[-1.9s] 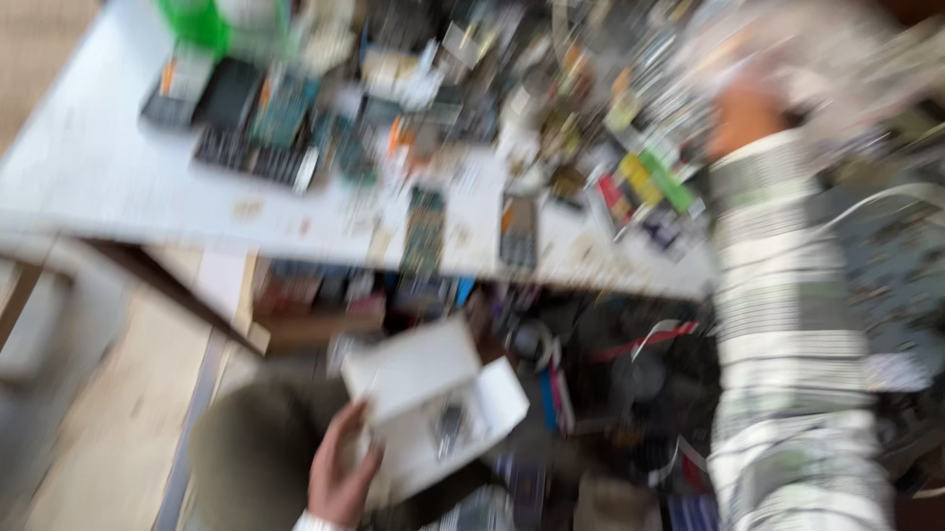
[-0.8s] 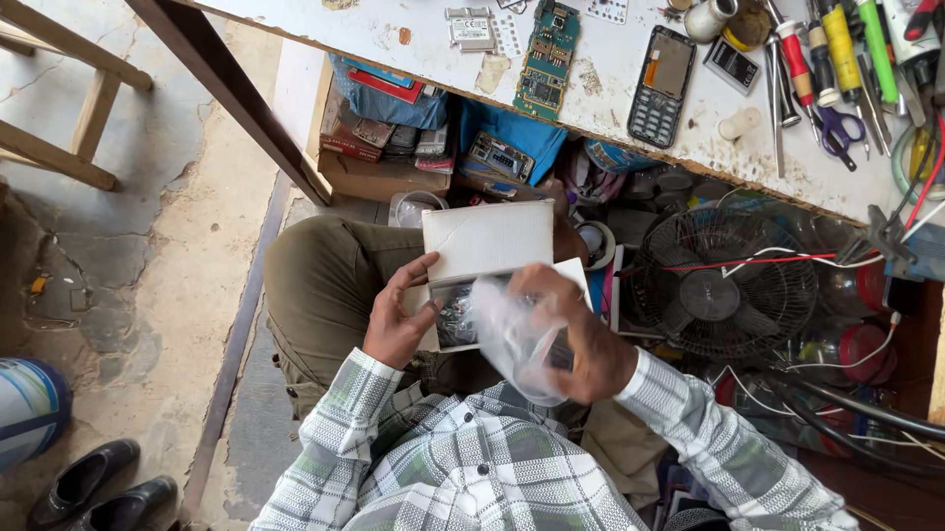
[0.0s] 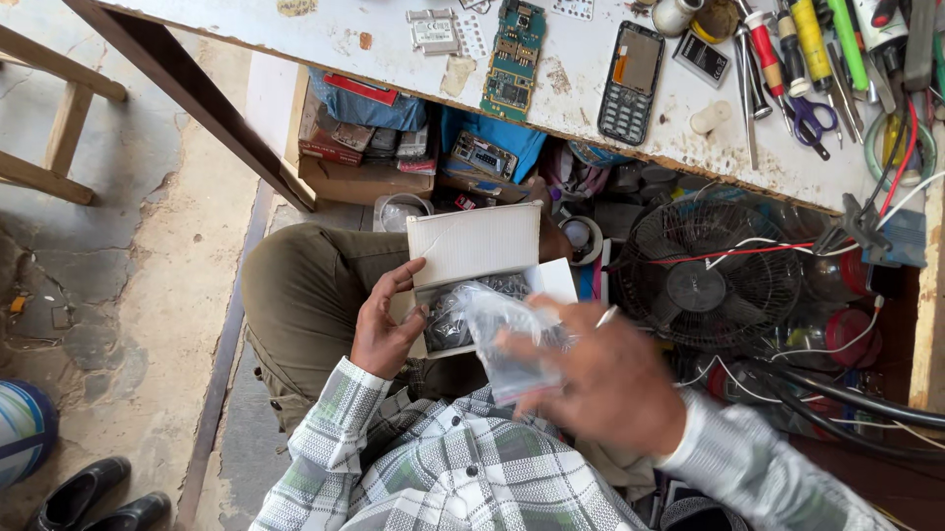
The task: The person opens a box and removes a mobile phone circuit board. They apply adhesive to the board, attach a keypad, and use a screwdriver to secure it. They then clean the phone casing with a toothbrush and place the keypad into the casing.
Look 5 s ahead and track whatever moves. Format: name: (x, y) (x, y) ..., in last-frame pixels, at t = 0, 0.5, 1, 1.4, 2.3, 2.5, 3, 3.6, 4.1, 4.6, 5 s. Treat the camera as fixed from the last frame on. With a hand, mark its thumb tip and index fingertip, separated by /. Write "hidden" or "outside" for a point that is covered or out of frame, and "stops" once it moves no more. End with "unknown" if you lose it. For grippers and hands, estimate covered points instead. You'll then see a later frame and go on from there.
white cardboard box: (478, 283) (478, 282) (473, 283) (461, 277) (481, 276) (480, 273) (471, 274) (478, 282) (465, 300) (463, 299) (485, 310)
clear plastic bag: (509, 342) (507, 307) (513, 307) (443, 298) (455, 300) (447, 298) (464, 301) (471, 305) hidden hidden hidden
left hand: (424, 312)/(421, 261) (426, 315)/(424, 268) (423, 310)/(418, 264) (413, 311)/(413, 258) (430, 311)/(428, 257) (413, 296)/(420, 243) (438, 291)/(421, 242) (443, 298)/(406, 243) (444, 342)/(441, 290) (466, 308)/(449, 266) (487, 293)/(466, 243)
right hand: (551, 345)/(538, 303) (540, 284)/(535, 260) (523, 353)/(505, 297) (446, 335)/(419, 297) (457, 327)/(436, 315) (458, 330)/(444, 322) (463, 318)/(443, 312) (526, 288)/(533, 228) (512, 329)/(509, 300) (513, 350)/(508, 322) (531, 374)/(535, 350)

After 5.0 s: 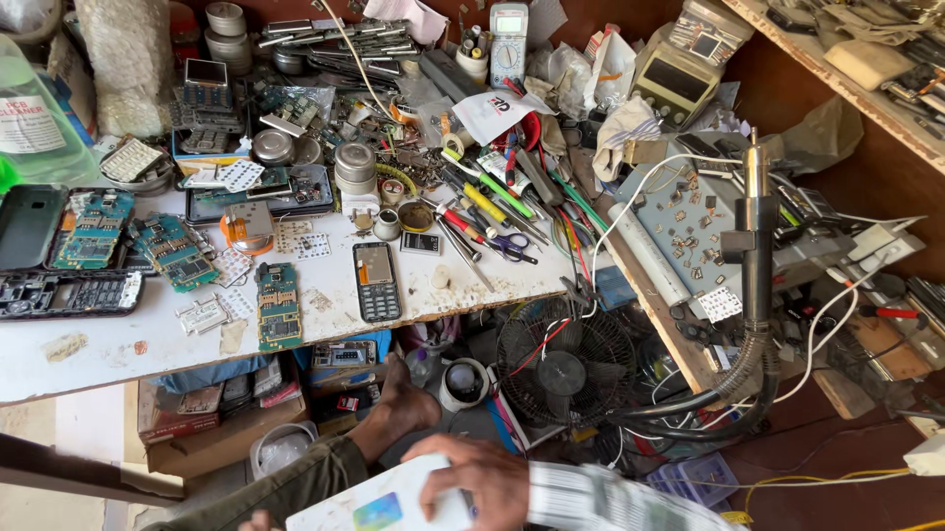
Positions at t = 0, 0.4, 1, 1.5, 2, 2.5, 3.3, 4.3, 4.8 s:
white cardboard box: (384, 504) (526, 279) (578, 59) (574, 83) (560, 80) stops
green phone circuit board: (278, 305) (278, 305) (278, 305) (278, 305) (278, 305) (278, 305) (278, 305) (290, 308) (298, 317)
left hand: (385, 485)/(345, 446) (435, 436)/(404, 394) (450, 392)/(422, 353) (446, 388)/(422, 350) (177, 529)/(124, 525) outside (277, 389)/(285, 370) (305, 343)/(267, 350) (315, 349)/(270, 354)
right hand: outside/(444, 517) (609, 345)/(626, 286) (555, 49)/(610, 34) (550, 60)/(607, 50) (567, 72)/(625, 34) (384, 518)/(405, 464) (398, 530)/(399, 523) (408, 340)/(406, 309) (390, 354)/(393, 317)

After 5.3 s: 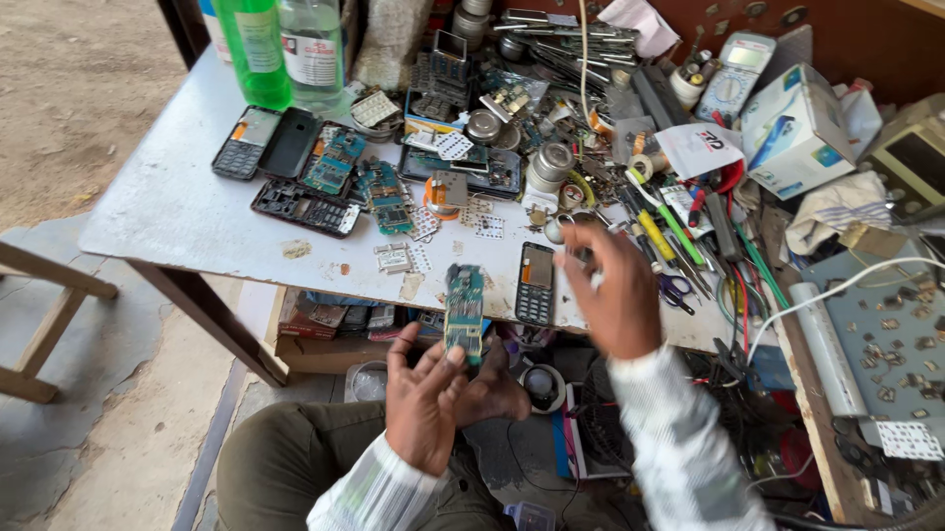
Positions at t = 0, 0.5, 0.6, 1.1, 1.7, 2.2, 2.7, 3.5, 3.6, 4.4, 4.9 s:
green phone circuit board: (464, 314) (412, 371) (406, 379) (382, 388) (371, 377) (412, 396) (427, 399) stops
small silver metal shield with label: (393, 258) (393, 258) (393, 258) (398, 257) (396, 267) (442, 415) stops
left hand: (455, 351)/(416, 324) (423, 411)/(416, 375) (422, 418)/(412, 381) (413, 424)/(388, 368) (395, 410)/(380, 353) (404, 406)/(417, 378) (414, 416)/(427, 383) (419, 418)/(430, 387) (418, 417)/(430, 387) (403, 407)/(432, 380) (405, 407)/(431, 378)
right hand: (559, 259)/(565, 238) (520, 210)/(518, 195) (497, 224)/(495, 204) (418, 275)/(413, 241) (421, 273)/(431, 246) (470, 433)/(462, 391) (464, 440)/(459, 397) (458, 434)/(463, 395) (457, 433)/(466, 401) (448, 438)/(461, 401) (453, 440)/(469, 400)

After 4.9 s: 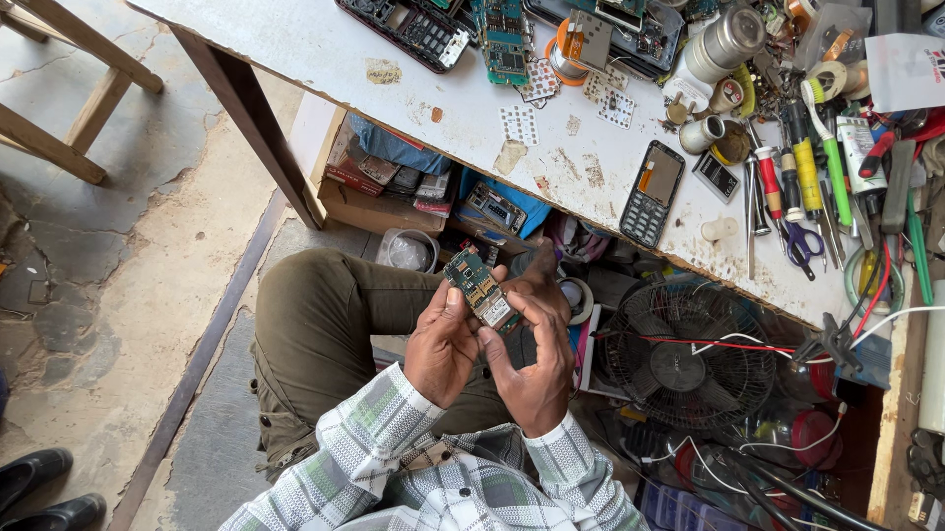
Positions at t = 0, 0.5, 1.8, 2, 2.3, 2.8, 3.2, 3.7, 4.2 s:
green phone circuit board: (481, 291) (476, 287) (502, 292) (495, 293) (459, 264) (421, 247) (425, 250) stops
small silver metal shield with label: (493, 308) (489, 304) hidden hidden hidden (447, 262) stops
left hand: (450, 286)/(481, 264) (449, 289)/(478, 267) (490, 319)/(465, 248) (492, 316)/(465, 246) (455, 296)/(415, 225) (411, 283)/(395, 195) (401, 266)/(403, 201) stops
right hand: (489, 331)/(515, 297) (486, 332)/(503, 309) (534, 319)/(498, 306) (525, 314)/(488, 309) (501, 285)/(464, 281) (452, 293)/(461, 265) (455, 293)/(464, 266) (460, 292)/(484, 251) (455, 291)/(473, 263)

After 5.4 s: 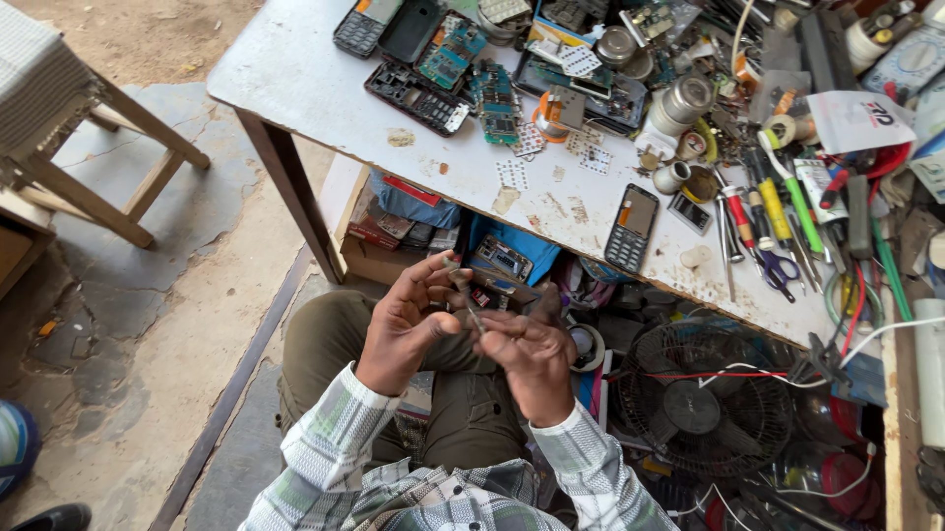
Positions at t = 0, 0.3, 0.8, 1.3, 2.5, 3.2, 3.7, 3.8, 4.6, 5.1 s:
green phone circuit board: (465, 302) (496, 309) (498, 301) (505, 250) (537, 172) (534, 162) (535, 161) (535, 162) (540, 162) (542, 162)
metal tweezers: (725, 252) (725, 252) (725, 252) (725, 252) (733, 198) (686, 191) (694, 194) (692, 193) (648, 164) (630, 171)
left hand: (460, 321)/(449, 253) (499, 332)/(489, 272) (500, 324)/(504, 303) (507, 279)/(502, 274) (538, 196)/(529, 179) (537, 186)/(528, 171) (538, 186)/(529, 170) (538, 185)/(529, 170) (542, 184)/(534, 171) (546, 184)/(540, 170)
right hand: (495, 340)/(485, 328) (533, 334)/(492, 328) (537, 325)/(503, 314) (696, 249)/(713, 226) (697, 196)/(692, 181) (656, 189)/(660, 188) (664, 192)/(669, 190) (662, 191)/(667, 190) (654, 188)/(654, 175) (637, 192)/(645, 177)

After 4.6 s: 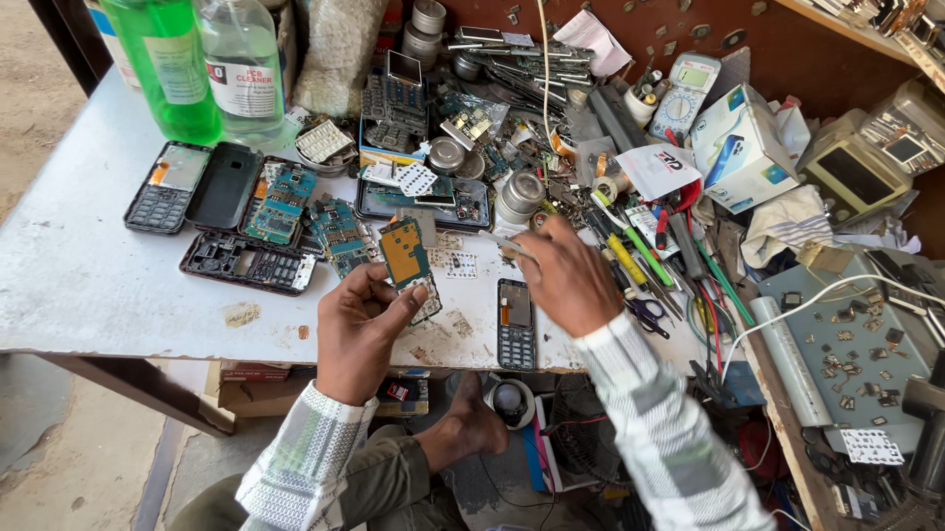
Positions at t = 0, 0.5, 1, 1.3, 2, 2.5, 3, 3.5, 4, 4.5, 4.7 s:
metal tweezers: (511, 245) (497, 251) (491, 265) (490, 261) (488, 273) (460, 291) (472, 247) (474, 261) stops
right hand: (524, 259)/(519, 247) (510, 263)/(513, 248) (519, 258)/(517, 258) (526, 259)/(523, 252) (485, 289)/(479, 281) (466, 302)/(470, 290) (461, 269)/(456, 271) (447, 271)/(443, 268) stops

